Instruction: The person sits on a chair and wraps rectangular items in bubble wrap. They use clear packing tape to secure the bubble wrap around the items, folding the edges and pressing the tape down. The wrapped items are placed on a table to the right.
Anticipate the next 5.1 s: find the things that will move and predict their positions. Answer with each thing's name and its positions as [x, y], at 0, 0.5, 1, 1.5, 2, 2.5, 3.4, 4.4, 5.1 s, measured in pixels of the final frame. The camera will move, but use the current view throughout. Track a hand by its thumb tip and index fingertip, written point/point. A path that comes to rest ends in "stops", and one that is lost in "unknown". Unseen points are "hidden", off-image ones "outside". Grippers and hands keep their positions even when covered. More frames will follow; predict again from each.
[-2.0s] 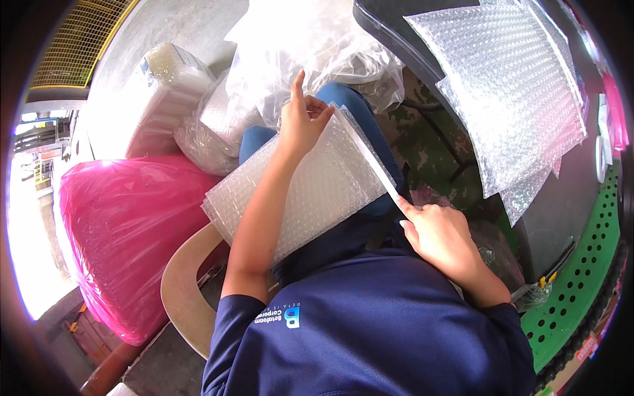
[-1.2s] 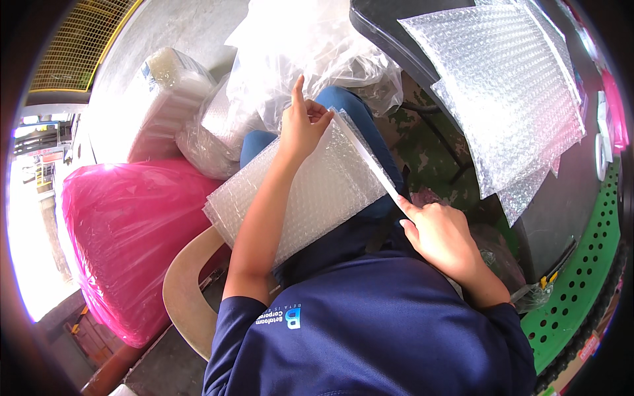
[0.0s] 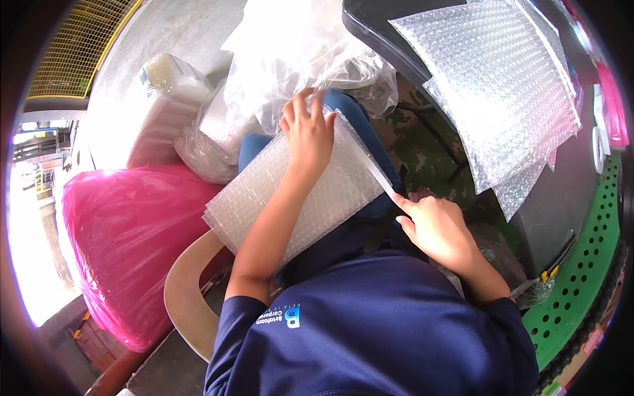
white tape roll: [407, 210] [413, 199] [404, 192] [403, 191] [428, 169] [438, 195] hidden [387, 226] [407, 217]
clear bubble wrap pouch: [299, 190] [291, 182] [289, 184] [288, 184] [289, 183] [287, 184] [354, 133] [516, 75] [516, 75]
left hand: [345, 124]/[333, 98] [381, 192]/[383, 186] [379, 188]/[380, 185] [375, 187]/[377, 183] [379, 181]/[379, 178] [382, 192]/[377, 185] [230, 92]/[220, 56] [373, 235]/[373, 229] [331, 194]/[327, 153]
right hand: [406, 218]/[400, 197] [417, 190]/[419, 183] [391, 191]/[395, 189] [387, 190]/[392, 189] [392, 191]/[396, 192] [429, 183]/[428, 184] [383, 191]/[370, 172] [370, 242]/[372, 199] [406, 223]/[392, 206]

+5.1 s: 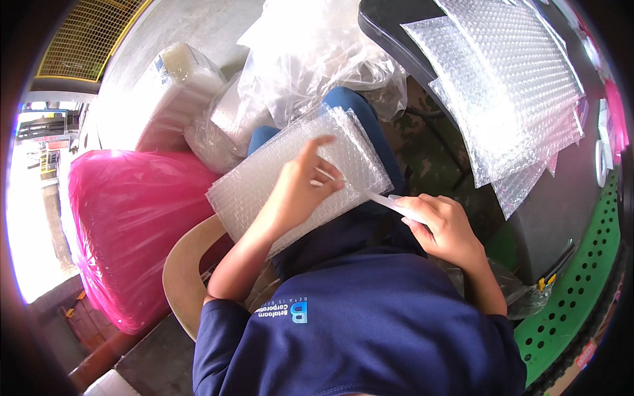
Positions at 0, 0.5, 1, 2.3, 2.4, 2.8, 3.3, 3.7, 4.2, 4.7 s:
white tape roll: [409, 213] [400, 204] [404, 205] [401, 211] [401, 209] [394, 206] [428, 182] [406, 200] hidden hidden
clear bubble wrap pouch: [294, 181] [294, 181] [294, 181] [295, 178] [294, 179] [291, 179] [288, 179] [290, 179] [311, 174] [527, 73]
left hand: [337, 186]/[335, 146] [310, 107]/[304, 78] [311, 110]/[307, 81] [351, 162]/[348, 134] [367, 179]/[370, 156] [371, 186]/[374, 180] [364, 188]/[365, 180] [306, 183]/[283, 132] [253, 145]/[245, 121] outside
right hand: [408, 219]/[395, 200] [390, 226]/[381, 206] [398, 224]/[391, 202] [399, 214]/[396, 202] [405, 205]/[401, 196] [382, 190]/[384, 182] [391, 200]/[395, 202] [395, 193]/[386, 181] [389, 196]/[372, 180] [390, 191]/[383, 176]

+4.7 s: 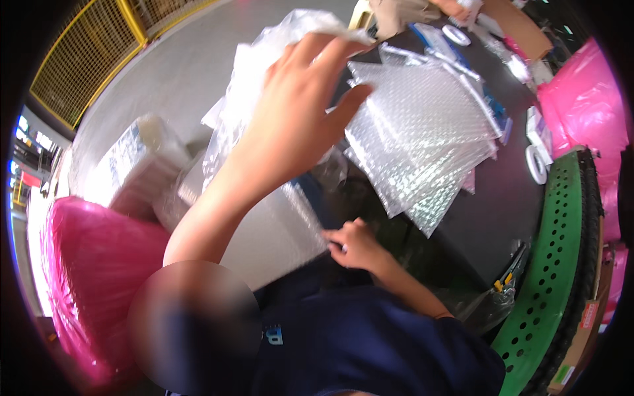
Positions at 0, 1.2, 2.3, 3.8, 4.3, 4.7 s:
white tape roll: hidden [343, 260] [342, 260] [354, 244] [344, 236] [342, 239]
clear bubble wrap pouch: [272, 236] [272, 236] [272, 236] [254, 235] [247, 250] [246, 248]
left hand: [359, 84]/[354, 47] [261, 219]/[263, 207] [265, 177]/[271, 164] [325, 244]/[323, 240] [318, 240]/[318, 237] [317, 243]/[316, 239]
right hand: [334, 247]/[326, 235] [340, 268]/[327, 250] [329, 272]/[324, 252] [350, 247]/[341, 238] [327, 237]/[331, 235] [328, 240]/[330, 239]

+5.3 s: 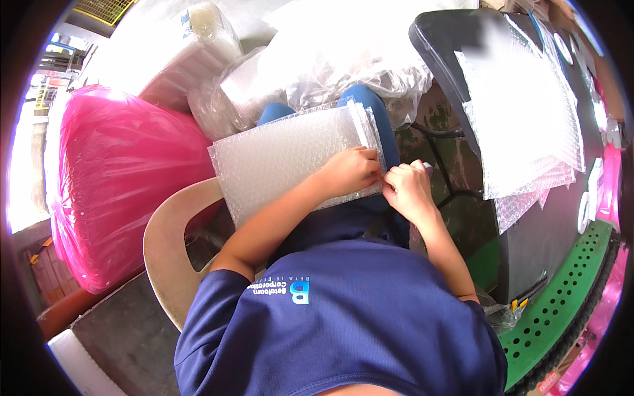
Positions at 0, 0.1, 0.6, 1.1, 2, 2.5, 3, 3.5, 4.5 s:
white tape roll: [424, 168] [423, 170] [425, 175] [418, 202] [388, 209] [395, 199] [394, 200] [398, 206] [406, 217]
clear bubble wrap pouch: [293, 161] [292, 161] [296, 162] [298, 163] [553, 50] [544, 105] stops
left hand: [373, 179]/[374, 175] [373, 178]/[372, 174] [371, 182]/[374, 180] [336, 171]/[333, 131] unknown
right hand: [386, 183]/[390, 186] [384, 182]/[388, 186] [384, 192]/[390, 195] [407, 189]/[411, 190] [379, 195]/[366, 169] [380, 189]/[380, 169] [378, 195]/[382, 166] [360, 237]/[358, 174] [397, 217]/[397, 199]

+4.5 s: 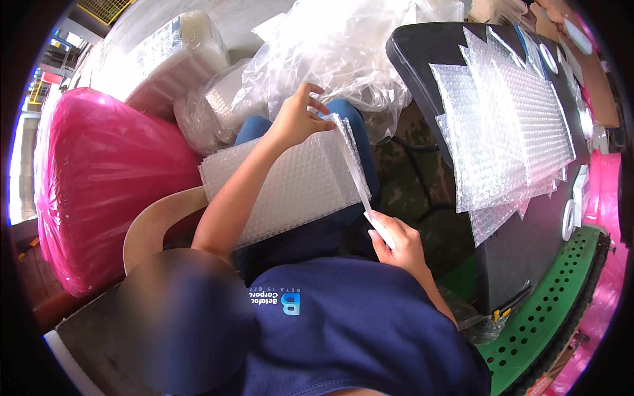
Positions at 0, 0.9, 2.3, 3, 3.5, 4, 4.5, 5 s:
white tape roll: [381, 231] [380, 225] [381, 223] [378, 218] [403, 195] [403, 195] [419, 209] [391, 216]
clear bubble wrap pouch: [285, 185] [285, 185] [279, 182] [275, 182] [276, 181] [277, 183] [277, 183] [245, 155]
left hand: [330, 123]/[322, 94] [328, 120]/[322, 96] [357, 181]/[337, 137] [357, 207]/[358, 200] [359, 202]/[358, 197] [360, 200]/[360, 194] [346, 218]/[356, 206] [263, 139]/[269, 120]
right hand: [372, 231]/[372, 213] [371, 226]/[371, 207] [379, 225]/[376, 208] [374, 211]/[371, 205] [366, 206]/[371, 210] [369, 207]/[373, 212] [418, 190]/[419, 191] [383, 199]/[387, 201]

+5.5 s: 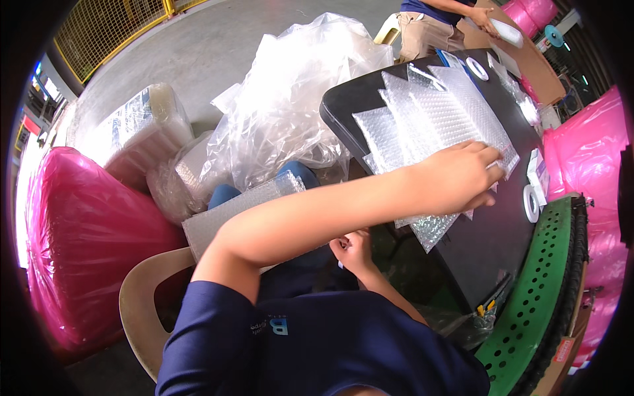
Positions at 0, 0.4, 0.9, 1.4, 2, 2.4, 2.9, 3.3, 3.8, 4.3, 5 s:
white tape roll: [344, 252] [331, 235] [324, 247] [340, 246] [339, 241] [339, 241] [339, 249] [340, 245] [330, 227] [334, 244] [340, 248]
clear bubble wrap pouch: [471, 124] [446, 146] stops
left hand: [486, 198]/[496, 170] [308, 245]/[306, 250] [272, 236]/[273, 233] [280, 167]/[288, 150] [282, 165]/[292, 153] [278, 160]/[285, 144] [316, 239]/[321, 224] [311, 229]/[288, 188] [317, 238]/[285, 189] [312, 233]/[287, 186] unknown
right hand: [333, 236]/[338, 239] [303, 253]/[313, 237] [318, 261]/[310, 237] [336, 250]/[331, 232] [330, 247]/[329, 230] [329, 247]/[329, 231] [331, 252]/[328, 235] [334, 248]/[329, 233] [333, 231]/[326, 219] [331, 248]/[328, 236] [335, 254]/[332, 238]

